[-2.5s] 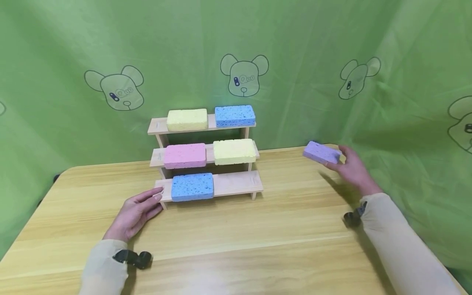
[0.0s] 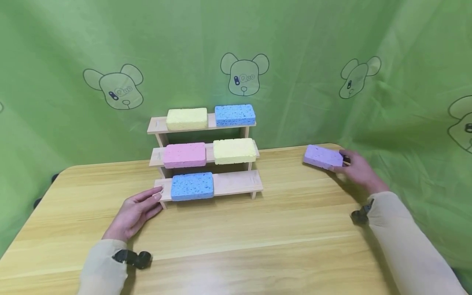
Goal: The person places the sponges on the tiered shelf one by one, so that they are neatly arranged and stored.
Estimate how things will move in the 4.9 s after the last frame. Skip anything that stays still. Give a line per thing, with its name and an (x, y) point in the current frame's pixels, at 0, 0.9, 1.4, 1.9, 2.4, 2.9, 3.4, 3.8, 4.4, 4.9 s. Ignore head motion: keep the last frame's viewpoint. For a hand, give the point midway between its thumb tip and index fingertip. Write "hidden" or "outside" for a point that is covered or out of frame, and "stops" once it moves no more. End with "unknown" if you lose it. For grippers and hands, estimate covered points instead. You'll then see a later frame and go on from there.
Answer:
purple sponge: (323, 157) (321, 162) (319, 164) (317, 167) (314, 167) (309, 167) (304, 168) (302, 170) stops
right hand: (345, 158) (342, 162) (341, 164) (339, 167) (336, 167) (332, 167) (327, 168) (323, 169) stops

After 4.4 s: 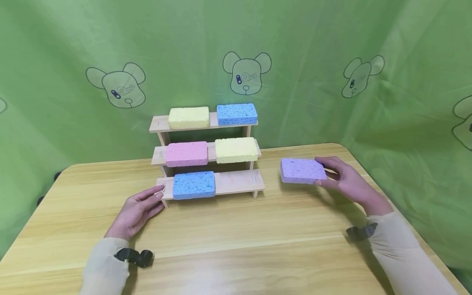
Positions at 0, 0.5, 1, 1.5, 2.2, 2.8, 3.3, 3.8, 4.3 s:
purple sponge: (302, 170) (301, 170) (296, 173) (292, 173) (288, 176) (282, 178) (275, 180) (267, 180) (258, 181)
right hand: (325, 169) (323, 170) (319, 172) (316, 173) (311, 174) (305, 177) (298, 178) (291, 178) (281, 179)

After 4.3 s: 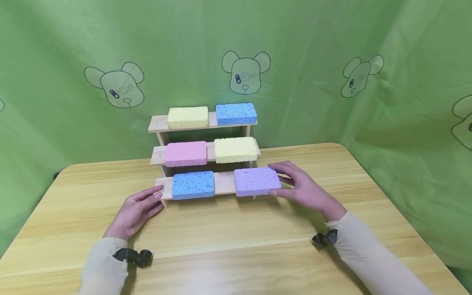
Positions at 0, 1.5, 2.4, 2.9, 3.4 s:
purple sponge: (257, 181) (242, 179) stops
right hand: (281, 178) (266, 176) stops

